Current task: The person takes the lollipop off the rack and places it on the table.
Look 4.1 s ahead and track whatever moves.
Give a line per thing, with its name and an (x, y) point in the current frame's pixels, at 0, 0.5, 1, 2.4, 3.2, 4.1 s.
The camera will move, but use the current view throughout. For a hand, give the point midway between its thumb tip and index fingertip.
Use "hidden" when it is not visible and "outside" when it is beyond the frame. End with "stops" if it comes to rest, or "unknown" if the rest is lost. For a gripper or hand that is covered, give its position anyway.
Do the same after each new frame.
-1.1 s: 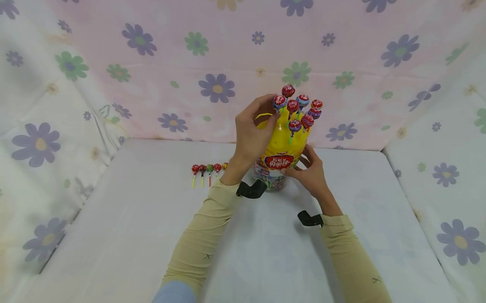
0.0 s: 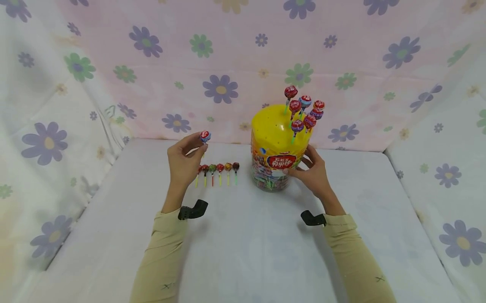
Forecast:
blue lollipop with yellow stick: (205, 137) (188, 163) (190, 169) stops
dark red lollipop with green stick: (290, 93) (290, 93) (290, 93) (290, 93) (285, 83) (232, 143)
left hand: (200, 140) (183, 165) (184, 171) (266, 107) (280, 89) (228, 147)

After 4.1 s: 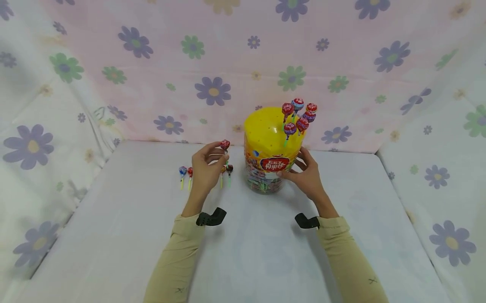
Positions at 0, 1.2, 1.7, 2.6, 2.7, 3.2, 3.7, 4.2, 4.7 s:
dark red lollipop with green stick: (225, 146) (225, 181) stops
purple lollipop with green stick: (289, 130) (289, 130) (289, 130) (289, 130) (291, 128) (285, 117) (218, 160) (217, 179) (216, 182)
left hand: (221, 149) (220, 186) (225, 172) (282, 133) (284, 133) (277, 122) (215, 162) (212, 181) (211, 183)

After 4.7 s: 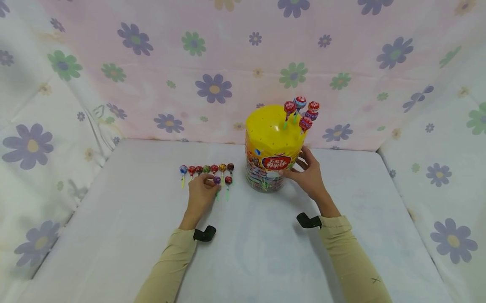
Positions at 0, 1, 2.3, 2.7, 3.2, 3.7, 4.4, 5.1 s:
red lollipop with green stick: (289, 108) (289, 108) (282, 104) (259, 135) (224, 160) (204, 180) stops
left hand: (212, 181) (243, 123) (276, 110) (254, 140) (219, 163) (199, 183) (203, 184) (220, 165)

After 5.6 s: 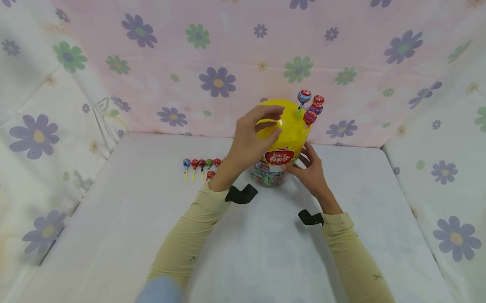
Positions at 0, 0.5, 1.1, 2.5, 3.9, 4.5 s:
blue lollipop with green stick: (304, 97) (304, 96) (294, 89) (204, 176) stops
left hand: (276, 120) (297, 100) (288, 94) (198, 178) (295, 120) (308, 113)

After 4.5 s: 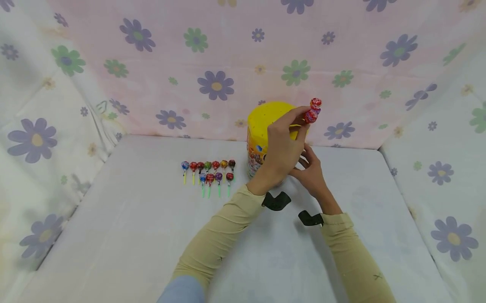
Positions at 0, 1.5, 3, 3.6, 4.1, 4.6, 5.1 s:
red lollipop with yellow stick: (311, 116) (195, 179) stops
purple lollipop with red stick: (316, 110) (316, 110) (316, 110) (317, 110) (288, 111) (193, 148) (187, 176)
left hand: (305, 116) (188, 181) (300, 119) (313, 112) (282, 114) (191, 150) (180, 178)

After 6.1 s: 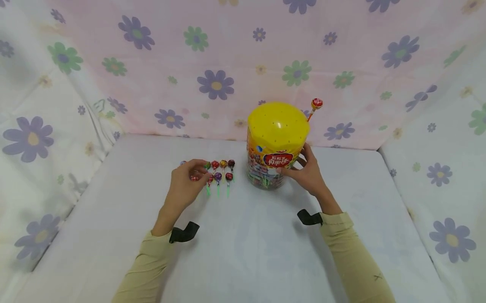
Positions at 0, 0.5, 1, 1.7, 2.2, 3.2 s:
orange lollipop with red stick: (317, 104) (317, 104) (317, 104) (308, 93) (209, 110) (176, 177)
left hand: (204, 169) (261, 149) (309, 108) (304, 95) (208, 114) (169, 179)

